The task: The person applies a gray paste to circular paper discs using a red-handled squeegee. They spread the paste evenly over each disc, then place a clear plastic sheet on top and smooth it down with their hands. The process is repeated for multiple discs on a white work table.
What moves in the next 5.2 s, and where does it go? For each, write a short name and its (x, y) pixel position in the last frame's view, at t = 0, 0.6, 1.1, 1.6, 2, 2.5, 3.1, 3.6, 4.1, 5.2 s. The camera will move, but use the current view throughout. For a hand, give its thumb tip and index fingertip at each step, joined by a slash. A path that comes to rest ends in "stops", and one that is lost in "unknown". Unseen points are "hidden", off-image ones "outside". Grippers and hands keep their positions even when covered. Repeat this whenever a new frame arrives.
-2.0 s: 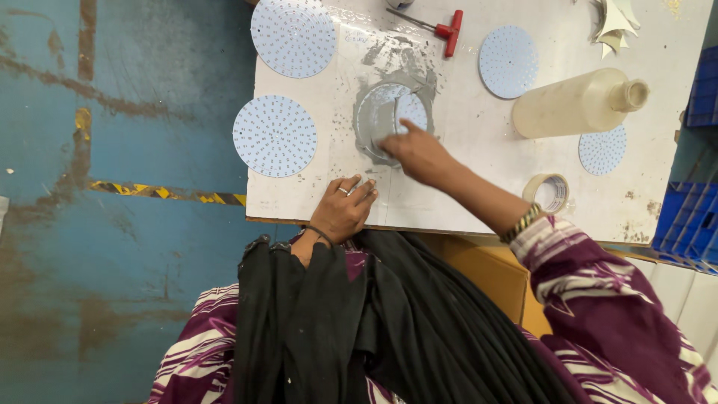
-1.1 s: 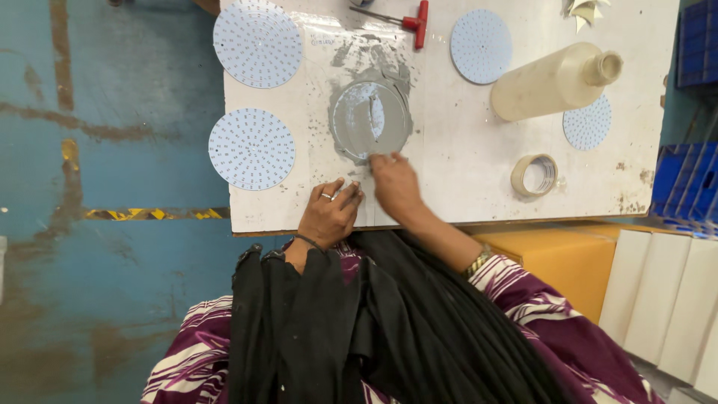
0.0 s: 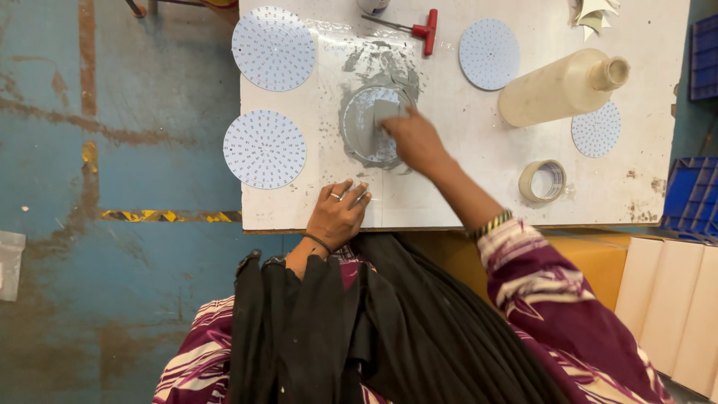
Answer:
black flat squeegee: (384, 126) (388, 110) (389, 124) (356, 137) (383, 122) (366, 90) (403, 151) (383, 87) (359, 170) (376, 138)
right hand: (403, 132)/(382, 125) (412, 113)/(391, 110) (401, 141)/(383, 131) (371, 136)/(357, 136) (402, 129)/(381, 125) (400, 82)/(369, 87) (422, 145)/(402, 137) (401, 110)/(383, 98) (378, 166)/(363, 163) (403, 138)/(376, 138)

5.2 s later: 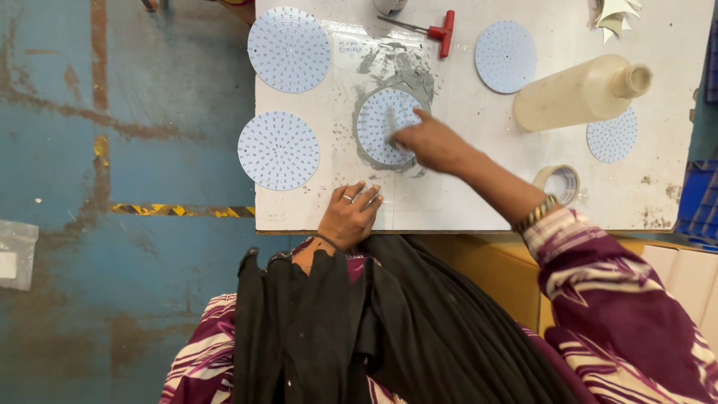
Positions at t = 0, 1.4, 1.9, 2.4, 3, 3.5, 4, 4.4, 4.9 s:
black flat squeegee: (396, 141) (419, 30) stops
clear plastic stencil sheet: (389, 123) (442, 86) (455, 87) (458, 81) (458, 68) (451, 69) (462, 65) (460, 76) (460, 73)
light blue paper disc: (390, 127) (418, 138) (468, 161) (516, 190) stops
light blue paper disc: (505, 56) (505, 56) (505, 56) (468, 91) (422, 133) (426, 140) (396, 174) (489, 95) (500, 51)
left hand: (372, 210)/(379, 197) (418, 127)/(434, 113) (418, 108)/(427, 104) (419, 93)/(431, 88) (429, 91)/(436, 83) (415, 97)/(422, 89) (436, 86)/(442, 78) (425, 101)/(428, 96) (429, 108)/(437, 99)
right hand: (420, 141)/(393, 141) (390, 158)/(385, 136) (408, 176)/(417, 168) (437, 96)/(463, 85) (391, 182)/(404, 159) (425, 148)/(459, 111) (413, 168)/(410, 153) (491, 113)/(492, 108) (441, 155)/(451, 140)

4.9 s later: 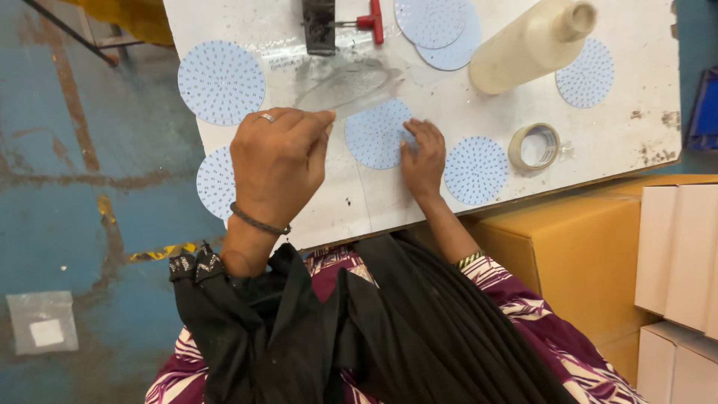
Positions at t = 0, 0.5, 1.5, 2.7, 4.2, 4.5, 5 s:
clear plastic stencil sheet: (348, 85) (341, 133) (341, 136) (333, 107) (340, 133) stops
light blue paper disc: (379, 134) (336, 142) (302, 145) (330, 151) (287, 136) (296, 138) (297, 138)
left hand: (327, 130)/(331, 120) (345, 216)/(350, 206) (339, 225)/(344, 213) (315, 170)/(314, 156) (335, 222)/(341, 211) stops
right hand: (404, 143)/(413, 124) (379, 156)/(404, 125) (383, 159)/(398, 118) (383, 153)/(392, 135) (376, 153)/(383, 122) (390, 157)/(386, 130) (389, 156)/(386, 129)

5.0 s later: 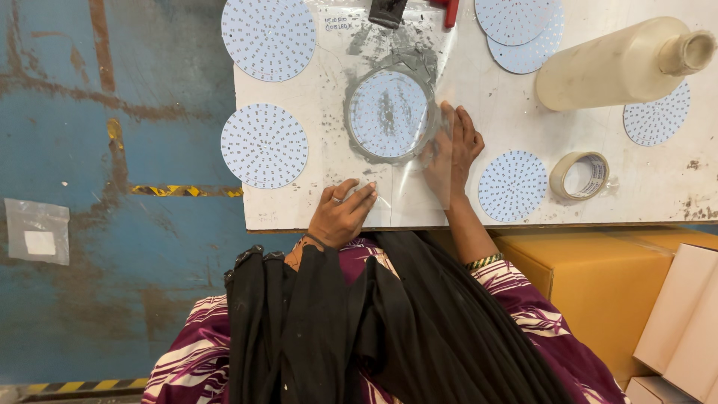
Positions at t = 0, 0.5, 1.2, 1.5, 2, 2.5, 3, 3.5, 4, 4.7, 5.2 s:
right hand: (432, 146)/(435, 117) (430, 145)/(443, 107) (429, 146)/(433, 121) (430, 146)/(432, 123) (422, 143)/(433, 116) (417, 143)/(432, 116) (419, 144)/(432, 115) (418, 142)/(442, 107) (417, 144)/(433, 115) (418, 147)/(432, 116) (421, 149)/(429, 121)

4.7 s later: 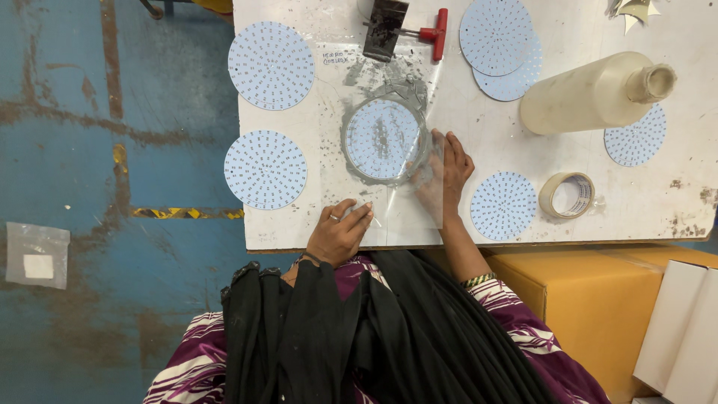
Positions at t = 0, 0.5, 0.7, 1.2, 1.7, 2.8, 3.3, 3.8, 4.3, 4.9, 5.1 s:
right hand: (414, 168)/(426, 139) (416, 171)/(423, 144) (414, 168)/(424, 142) (414, 169)/(427, 141) (417, 171)/(425, 145) (420, 176)/(424, 154) (418, 174)/(424, 151) (416, 175)/(425, 148) (418, 174)/(426, 147) (417, 175)/(423, 155) (417, 174)/(430, 141)

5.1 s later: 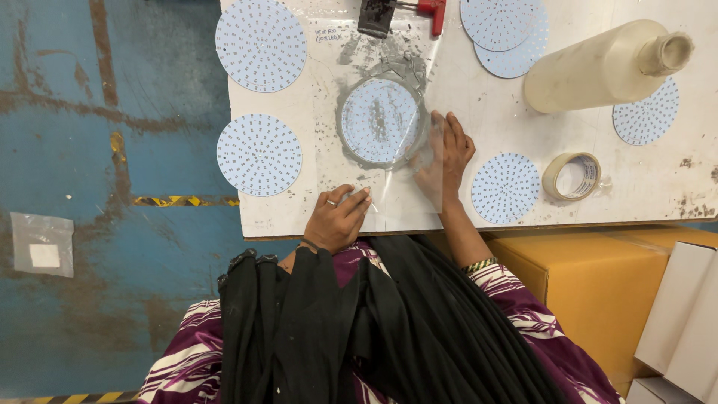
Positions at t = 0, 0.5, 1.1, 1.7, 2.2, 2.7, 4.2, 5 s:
right hand: (417, 155)/(431, 120) (418, 150)/(435, 114) (418, 151)/(423, 122) (416, 154)/(421, 127) (414, 155)/(419, 131) (416, 156)/(421, 130) (415, 156)/(417, 128) (413, 156)/(418, 134)

